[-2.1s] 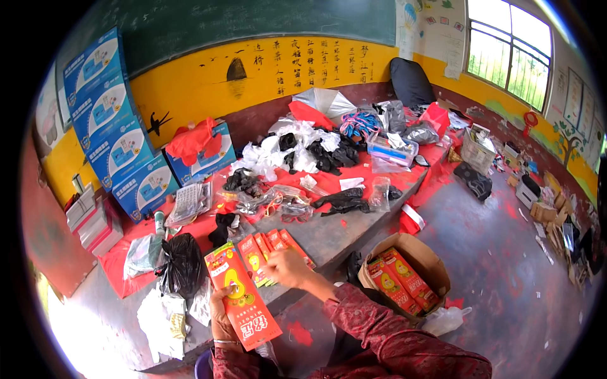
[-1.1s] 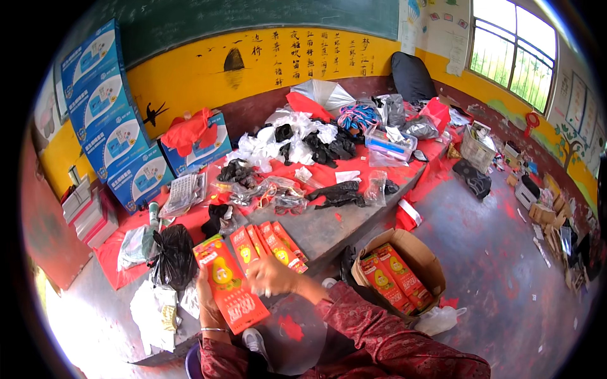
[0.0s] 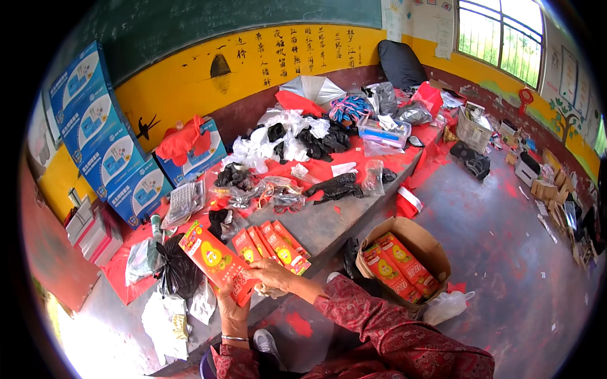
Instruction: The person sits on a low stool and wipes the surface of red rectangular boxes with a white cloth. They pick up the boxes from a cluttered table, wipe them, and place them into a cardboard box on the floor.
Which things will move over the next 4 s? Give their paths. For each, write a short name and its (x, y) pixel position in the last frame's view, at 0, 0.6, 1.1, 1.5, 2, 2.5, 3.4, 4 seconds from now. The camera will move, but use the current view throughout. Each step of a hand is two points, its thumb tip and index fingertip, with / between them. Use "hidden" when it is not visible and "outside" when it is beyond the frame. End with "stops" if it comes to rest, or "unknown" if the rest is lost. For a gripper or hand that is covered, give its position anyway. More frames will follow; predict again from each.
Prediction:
red flat package with yellow cartoon: (219, 262) (219, 266) (212, 269) (213, 265) (213, 268) (212, 264) (240, 278) (255, 297)
white wiping cloth: (270, 289) (236, 285) (263, 255) (253, 264) (241, 276) (261, 268) (266, 287) (254, 255)
left hand: (230, 278)/(229, 263) (231, 279)/(237, 270) (224, 276)/(223, 264) (216, 275)/(227, 264) (224, 276)/(227, 266) (212, 275)/(220, 267) (204, 277)/(216, 270) (254, 305)/(263, 284)
right hand: (244, 269)/(250, 281) (237, 286)/(237, 280) (263, 238)/(264, 236) (237, 282)/(234, 278) (239, 270)/(240, 269) (255, 255)/(249, 239) (246, 272)/(252, 275) (254, 234)/(253, 238)

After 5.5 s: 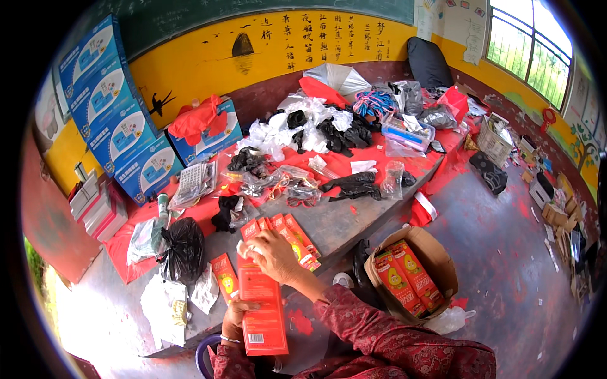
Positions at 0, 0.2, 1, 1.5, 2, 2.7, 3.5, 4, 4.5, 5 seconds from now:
red flat package with yellow cartoon: (262, 298) (241, 291) (262, 299) (246, 299) (260, 309) (219, 286) (218, 271) (206, 274) (231, 263) (196, 272)
white wiping cloth: (245, 249) (265, 230) (255, 259) (274, 240) (236, 269) (251, 271) (273, 294) (263, 273) (231, 272) (234, 284)
left hand: (257, 308)/(267, 284) (238, 299)/(247, 272) (258, 301)/(264, 277) (242, 300)/(249, 273) (243, 293)/(253, 280) (203, 277)/(213, 266) (205, 283)/(221, 259) (210, 280)/(214, 259) (217, 274)/(235, 260) (180, 273)/(197, 256)
right hand: (251, 253)/(252, 243) (268, 230)/(275, 228) (250, 260)/(259, 261) (269, 237)/(275, 235) (238, 272)/(241, 270) (245, 271)/(255, 272) (243, 286)/(246, 290) (250, 253)/(261, 268) (228, 281)/(231, 270) (238, 289)/(236, 283)

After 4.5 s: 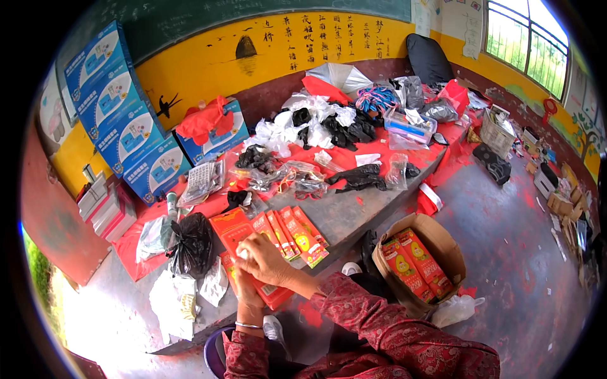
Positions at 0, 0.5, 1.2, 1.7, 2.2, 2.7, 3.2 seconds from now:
red flat package with yellow cartoon: (243, 246) (208, 255) (226, 241) (261, 241) (272, 261) (279, 267) (268, 261)
white wiping cloth: (243, 253) (245, 267) (269, 250) (251, 258) (271, 233) (266, 235) (287, 219)
left hand: (229, 257)/(246, 244) (192, 256)/(209, 240) (216, 241)/(232, 229) (239, 251)/(261, 244) (269, 267)/(278, 259) (277, 273)/(289, 268) (268, 278)/(284, 258)
right hand: (240, 262)/(243, 251) (249, 271)/(247, 266) (265, 241)/(272, 244) (249, 264)/(253, 258) (268, 229)/(275, 229) (261, 230)/(269, 230) (285, 216)/(292, 216)

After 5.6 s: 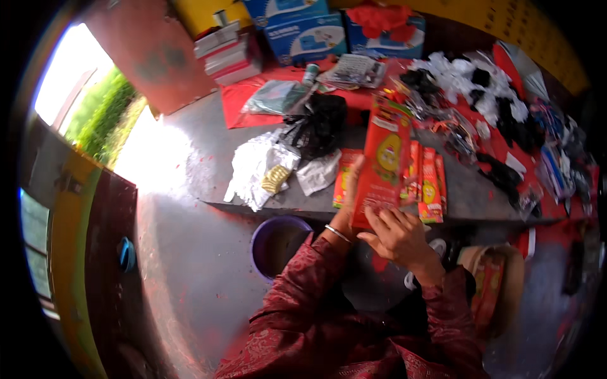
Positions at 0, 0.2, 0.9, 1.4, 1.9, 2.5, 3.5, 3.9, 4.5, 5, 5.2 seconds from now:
red flat package with yellow cartoon: (382, 163) (382, 172) (356, 166) (476, 161) (509, 311) (502, 298) (542, 302) (513, 310) (507, 302) (485, 263) (485, 263)
white wiping cloth: hidden (413, 223) (425, 194) (498, 237) (473, 335) (471, 312) (512, 314) (465, 317) (461, 338) stops
left hand: (361, 157)/(399, 156) (370, 158)/(407, 157) (378, 168)/(405, 168) (407, 172)/(430, 180) (417, 200)/(425, 205) (424, 218)/(424, 219) (423, 221)/(424, 222) (424, 223)/(425, 224) (422, 229)/(424, 230) stops
right hand: (369, 234)/(373, 216) (416, 202)/(414, 203) (430, 173)/(439, 176) (507, 214)/(504, 214) (481, 312)/(487, 308) (474, 300)/(478, 298) (522, 291)/(521, 290) (483, 308)/(482, 305) (479, 308)/(483, 309) (477, 313)/(478, 314) (471, 317)/(476, 318)

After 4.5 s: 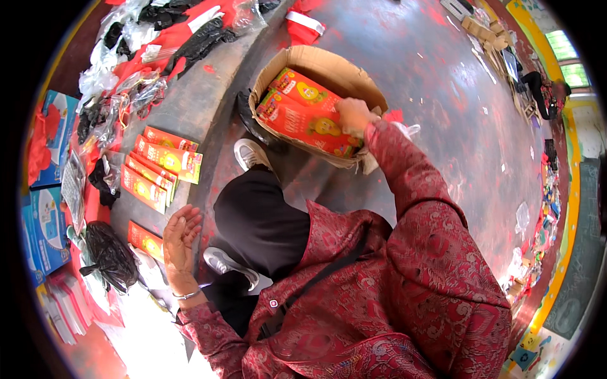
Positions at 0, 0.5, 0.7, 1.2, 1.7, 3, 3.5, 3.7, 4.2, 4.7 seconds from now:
red flat package with yellow cartoon: (308, 126) (292, 128) stops
red flat package with yellow cartoon: (168, 159) (168, 159) (168, 159) (168, 159) (168, 159) (141, 213) (184, 188) (188, 190) (202, 207) (192, 214)
white wiping cloth: (364, 152) (363, 155) (365, 158) (297, 108) (226, 165) (165, 258) (139, 280) (129, 250) (119, 243) (111, 199)
left hand: (182, 218)/(188, 206) (182, 216)/(189, 205) (184, 217)/(191, 206) (218, 221)/(219, 210) (232, 237)/(228, 231) (103, 272)/(101, 248) (122, 251)/(126, 230) (126, 250)/(141, 217) (160, 250)/(154, 223) (157, 248)/(154, 221)
right hand: (336, 119)/(341, 113) (342, 122)/(344, 121) (343, 133)/(348, 125) (269, 101)/(279, 97) (199, 160)/(204, 160) (124, 239)/(129, 237) (131, 263)/(126, 261) (110, 227)/(102, 225) (119, 236)/(111, 226) (108, 199)/(105, 190)

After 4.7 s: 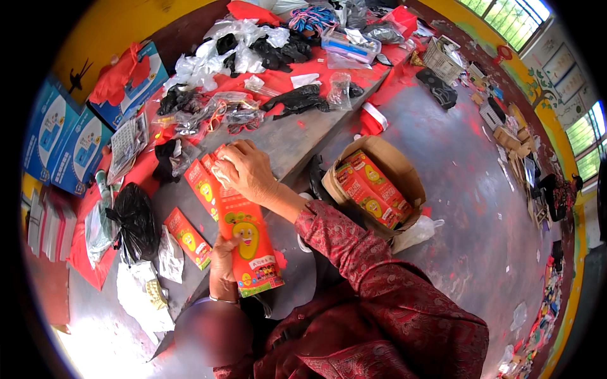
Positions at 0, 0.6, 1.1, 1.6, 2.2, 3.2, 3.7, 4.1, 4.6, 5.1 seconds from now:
red flat package with yellow cartoon: (247, 232) (200, 226) (184, 219) (194, 200) (229, 214) (243, 216) (234, 218) (247, 218) (235, 212) (235, 217)
white wiping cloth: (222, 172) (199, 241) (255, 214) (237, 203) (207, 185) (217, 215) (227, 186) (223, 175) (204, 217) (228, 199)
left hand: (239, 234)/(241, 213) (170, 226)/(192, 210) (154, 226)/(161, 211) (158, 228)/(168, 206) (179, 221)/(214, 197) (196, 220)/(222, 203) (198, 220)/(219, 205) (206, 216)/(232, 204) (190, 219)/(211, 201) (185, 225)/(217, 203)
right hand: (219, 171)/(221, 163) (213, 259)/(207, 254) (237, 201)/(239, 208) (227, 237)/(234, 234) (206, 163)/(204, 152) (211, 190)/(211, 176) (247, 158)/(242, 161) (234, 178)/(228, 174) (226, 234)/(202, 220) (231, 190)/(229, 183)

